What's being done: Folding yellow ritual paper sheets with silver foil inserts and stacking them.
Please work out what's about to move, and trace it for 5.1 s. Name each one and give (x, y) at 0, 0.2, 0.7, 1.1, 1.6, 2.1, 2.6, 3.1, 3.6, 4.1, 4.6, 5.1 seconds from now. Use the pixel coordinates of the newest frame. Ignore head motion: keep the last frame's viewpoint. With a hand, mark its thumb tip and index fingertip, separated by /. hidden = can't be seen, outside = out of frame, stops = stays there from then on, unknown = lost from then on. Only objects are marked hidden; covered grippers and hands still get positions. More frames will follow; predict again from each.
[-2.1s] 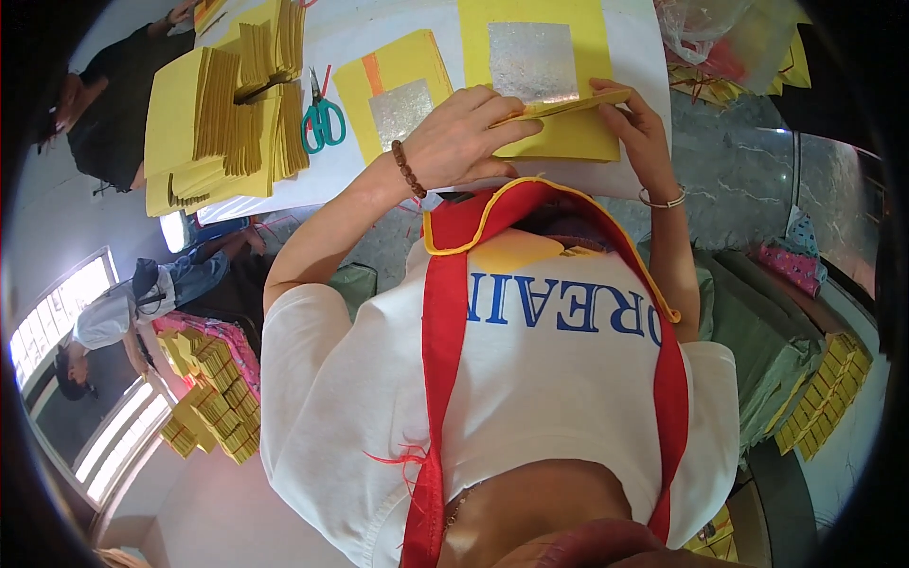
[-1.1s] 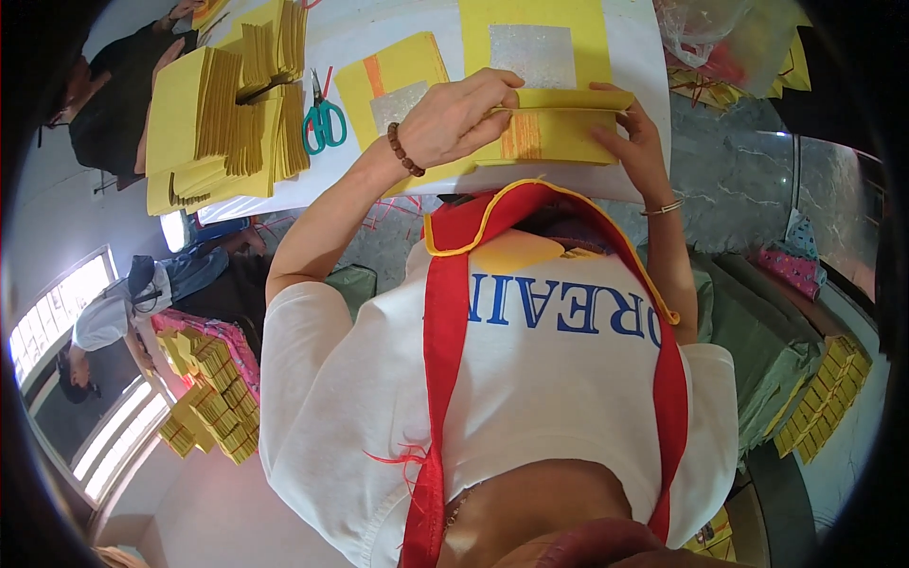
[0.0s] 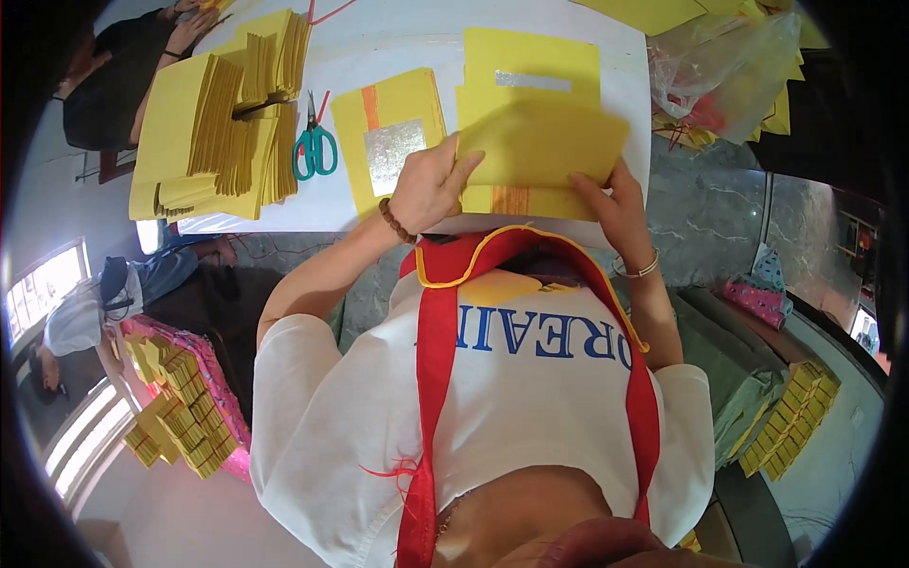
bunch of yellow foil paper sheets: (540, 145) (528, 133) (528, 134) (532, 134) (533, 136) (528, 131) outside outside outside outside outside hidden
large stack of yellow paper with silver foil: (533, 68) (533, 68) (533, 68) (533, 68) (533, 68) (533, 68) (533, 68) (533, 68) (533, 68) (533, 68) (533, 68) (532, 122)
left hand: (475, 169)/(477, 150) (477, 137)/(475, 110) (480, 131)/(457, 91) (546, 167)/(556, 118) (537, 174)/(549, 124) (531, 192)/(546, 152) (456, 1)/outside outside outside outside outside (446, 99)/(455, 89)
right hand: (575, 184)/(574, 164) (578, 161)/(583, 133) (572, 158)/(582, 131) (572, 159)/(581, 132) (543, 220)/(546, 182) (563, 211)/(562, 174) (615, 175)/(604, 154) (580, 181)/(583, 160) (579, 183)/(582, 163) (579, 180)/(582, 160) (580, 181)/(582, 161) (595, 171)/(596, 144)

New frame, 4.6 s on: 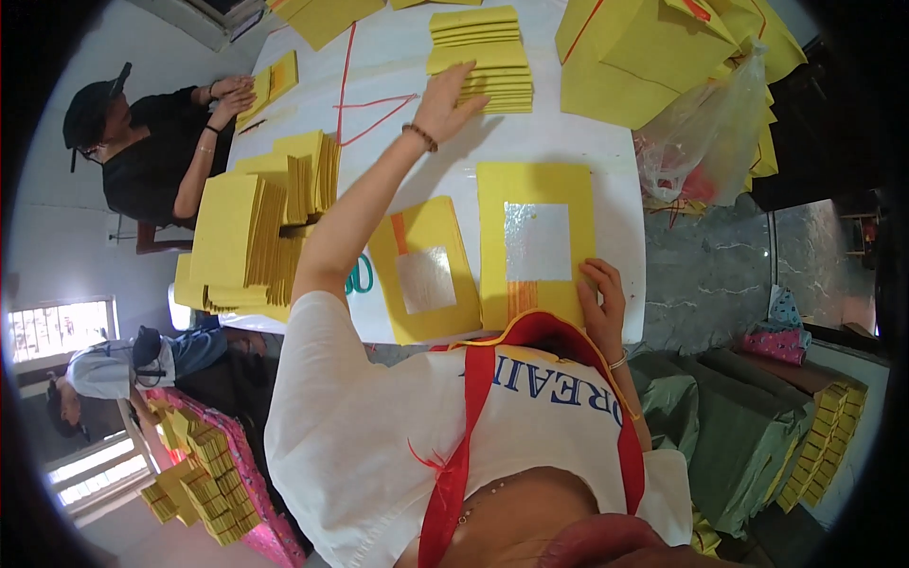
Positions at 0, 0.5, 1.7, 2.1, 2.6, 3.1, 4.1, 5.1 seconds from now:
large stack of yellow paper with silver foil: (537, 244) (538, 241) (547, 245) (549, 246) (550, 256) (551, 257) (556, 257) (559, 336)
left hand: (485, 102)/(472, 62) (465, 226)/(471, 212) (476, 238)/(490, 215) unknown
right hand: (582, 287)/(583, 269) (594, 276)/(593, 251) (618, 241)/(597, 218) (615, 232)/(599, 206) (617, 236)/(596, 213) (618, 232)/(587, 221) (622, 250)/(603, 222) (584, 313)/(579, 291)

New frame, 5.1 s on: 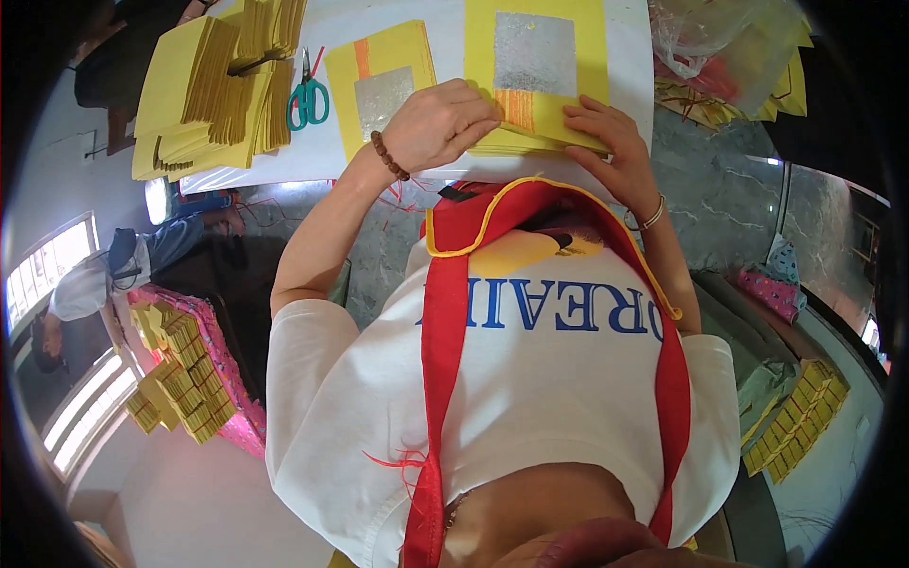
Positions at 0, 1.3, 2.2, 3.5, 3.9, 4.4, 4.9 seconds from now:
bunch of yellow foil paper sheets: (535, 68) (536, 65) (536, 63) (537, 64) (536, 64) (538, 59) (544, 110)
left hand: (492, 128)/(489, 118) (488, 115)/(485, 117) (504, 126)/(503, 118) (497, 148)/(525, 120) (501, 126)/(506, 112) (481, 113)/(498, 71) (472, 132)/(503, 111)
right hand: (575, 152)/(570, 123) (587, 136)/(579, 108) (589, 128)/(580, 106) (584, 110)/(582, 93) (599, 119)/(590, 97) (594, 110)/(587, 98) (586, 137)/(582, 109)

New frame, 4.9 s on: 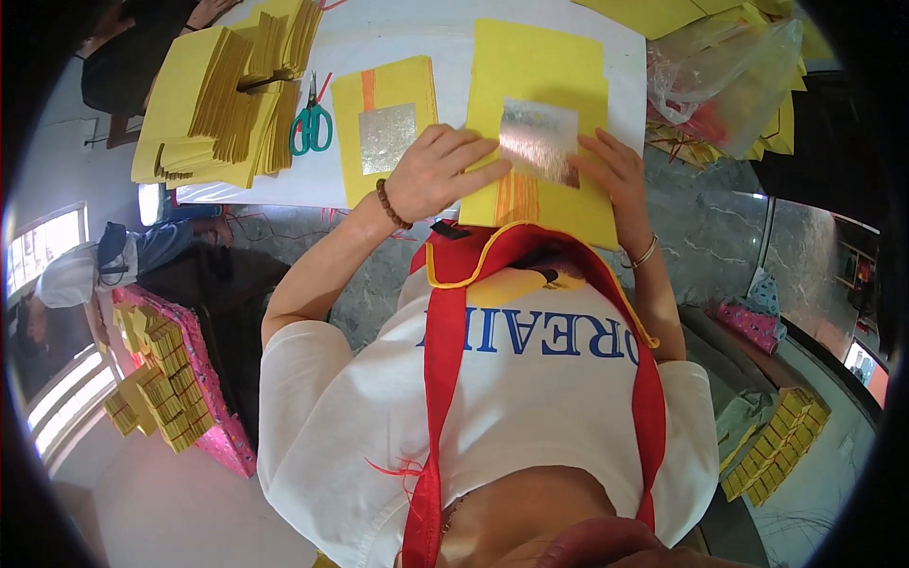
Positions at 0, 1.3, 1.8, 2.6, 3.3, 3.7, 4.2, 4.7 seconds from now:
bunch of yellow foil paper sheets: (540, 159) (536, 123) (542, 120) (533, 121) (536, 123) (535, 126) (542, 107) (470, 13)
left hand: (470, 177)/(502, 159) (492, 105)/(490, 106) (531, 141)/(546, 96) (538, 192)/(559, 146) (532, 178)/(561, 134) (538, 178)/(561, 136) (523, 138)/(554, 101) (462, 34)/(479, 6)
right hand: (577, 186)/(575, 159) (568, 150)/(572, 127) (567, 150)/(571, 129) (538, 187)/(555, 143) (528, 195)/(541, 153) (557, 186)/(570, 141) (660, 150)/(648, 118) (604, 154)/(603, 132)

